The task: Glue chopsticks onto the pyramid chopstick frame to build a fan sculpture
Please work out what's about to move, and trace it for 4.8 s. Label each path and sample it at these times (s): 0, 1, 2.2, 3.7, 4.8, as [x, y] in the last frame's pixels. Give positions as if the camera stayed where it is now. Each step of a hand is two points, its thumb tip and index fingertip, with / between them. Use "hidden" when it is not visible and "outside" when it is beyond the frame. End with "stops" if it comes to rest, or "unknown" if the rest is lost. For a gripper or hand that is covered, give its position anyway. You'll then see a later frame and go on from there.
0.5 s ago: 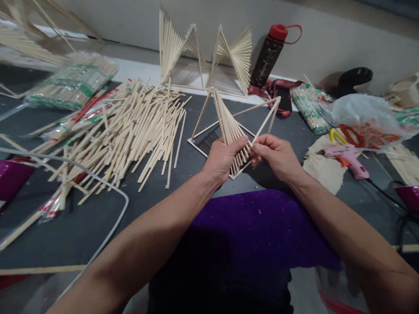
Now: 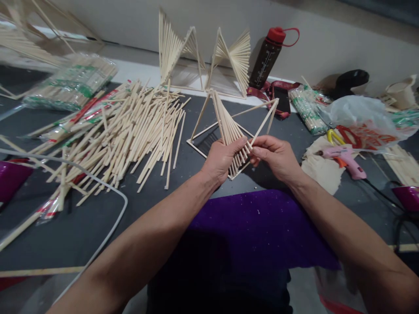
pyramid chopstick frame with partial fan: [232, 135] [233, 136] [234, 136] [242, 147] [243, 147]
left hand: [251, 139]/[247, 144] [253, 139]/[246, 144] [253, 139]/[247, 144] [240, 159]/[234, 161] [242, 159]/[237, 160]
right hand: [252, 150]/[250, 145] [252, 149]/[253, 148] [250, 148]/[252, 149] [249, 117]/[247, 123] [250, 116]/[247, 126]

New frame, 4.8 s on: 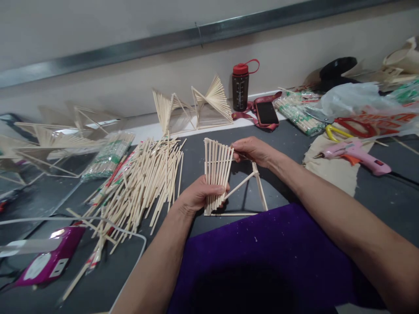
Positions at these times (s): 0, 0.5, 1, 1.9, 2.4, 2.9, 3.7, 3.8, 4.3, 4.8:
left hand: [226, 190]/[227, 190] [230, 193]/[231, 190] [229, 195]/[232, 191] [230, 193]/[232, 190] [230, 193]/[231, 190] [231, 194]/[232, 191] [229, 193]/[233, 190] [227, 191]/[233, 188] [228, 167]/[232, 171] [223, 173]/[227, 170]
right hand: [229, 147]/[231, 154] [231, 149]/[236, 155] [232, 150]/[237, 154] [233, 149]/[235, 154] [236, 150]/[232, 153] [236, 152]/[235, 155] [237, 151]/[233, 152] [237, 151]/[233, 152] [235, 151]/[236, 155] [231, 148]/[229, 146]

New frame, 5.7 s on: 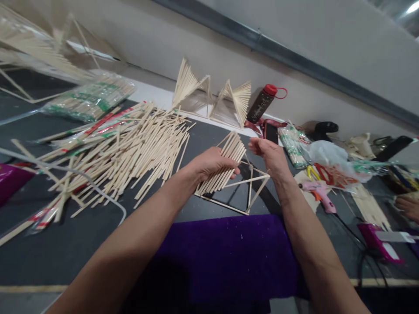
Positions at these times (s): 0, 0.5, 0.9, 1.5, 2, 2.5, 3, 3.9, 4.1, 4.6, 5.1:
pyramid chopstick frame with partial fan: [231, 172] [230, 168] [227, 163] [234, 165] [235, 166] [234, 168] [230, 168] stops
pink hot glue gun: [319, 192] [319, 192] [319, 192] [319, 192] [335, 181] [334, 159] [283, 157] [280, 156] [281, 156] [284, 158] [280, 157]
left hand: [243, 167]/[240, 165] [234, 161]/[234, 158] [236, 160]/[232, 156] [241, 159]/[238, 156] [242, 160]/[239, 158] [241, 164]/[237, 161] [240, 164]/[237, 163] stops
right hand: [260, 142]/[253, 140] [260, 151]/[256, 148] [320, 170]/[315, 174] [327, 199]/[325, 198] [338, 194]/[341, 188] [315, 175]/[313, 169] [279, 165]/[273, 162] [277, 168]/[277, 179] [278, 168]/[277, 177] [281, 170]/[281, 179] [277, 169]/[280, 180]

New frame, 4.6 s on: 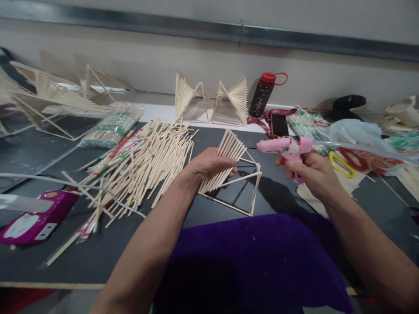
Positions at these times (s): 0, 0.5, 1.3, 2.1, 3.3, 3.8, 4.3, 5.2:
pink hot glue gun: [286, 150] [282, 149] [280, 150] [303, 146] hidden [345, 190] stops
right hand: [287, 163]/[288, 173] [282, 162]/[288, 174] [280, 163]/[286, 170] [296, 160]/[298, 158] [314, 167]/[307, 168] [249, 146]/[243, 151] [247, 146]/[244, 152] [247, 151]/[245, 152]

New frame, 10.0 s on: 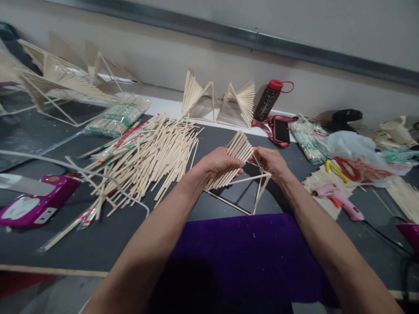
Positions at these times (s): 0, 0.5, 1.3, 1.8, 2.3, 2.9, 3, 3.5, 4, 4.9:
pyramid chopstick frame with partial fan: [238, 172] [237, 171] [240, 173] [231, 155] [229, 158] [232, 158] [229, 157] stops
pink hot glue gun: [338, 196] [338, 196] [338, 196] [338, 196] [338, 196] [338, 196] [338, 196] [338, 196] [338, 196] [341, 178]
left hand: [246, 166]/[245, 164] [246, 164]/[243, 164] [245, 166]/[242, 168] [238, 156]/[234, 154] [239, 160]/[235, 155] [239, 160]/[237, 158] [239, 161]/[237, 157] [239, 160]/[239, 155] stops
right hand: [257, 149]/[250, 153] [253, 150]/[251, 158] [256, 153]/[250, 151] [279, 138]/[277, 133] [271, 146]/[266, 141] [338, 196]/[340, 201] [353, 203]/[355, 209] [377, 203]/[379, 219] [369, 204]/[368, 205] [355, 209]/[341, 193]

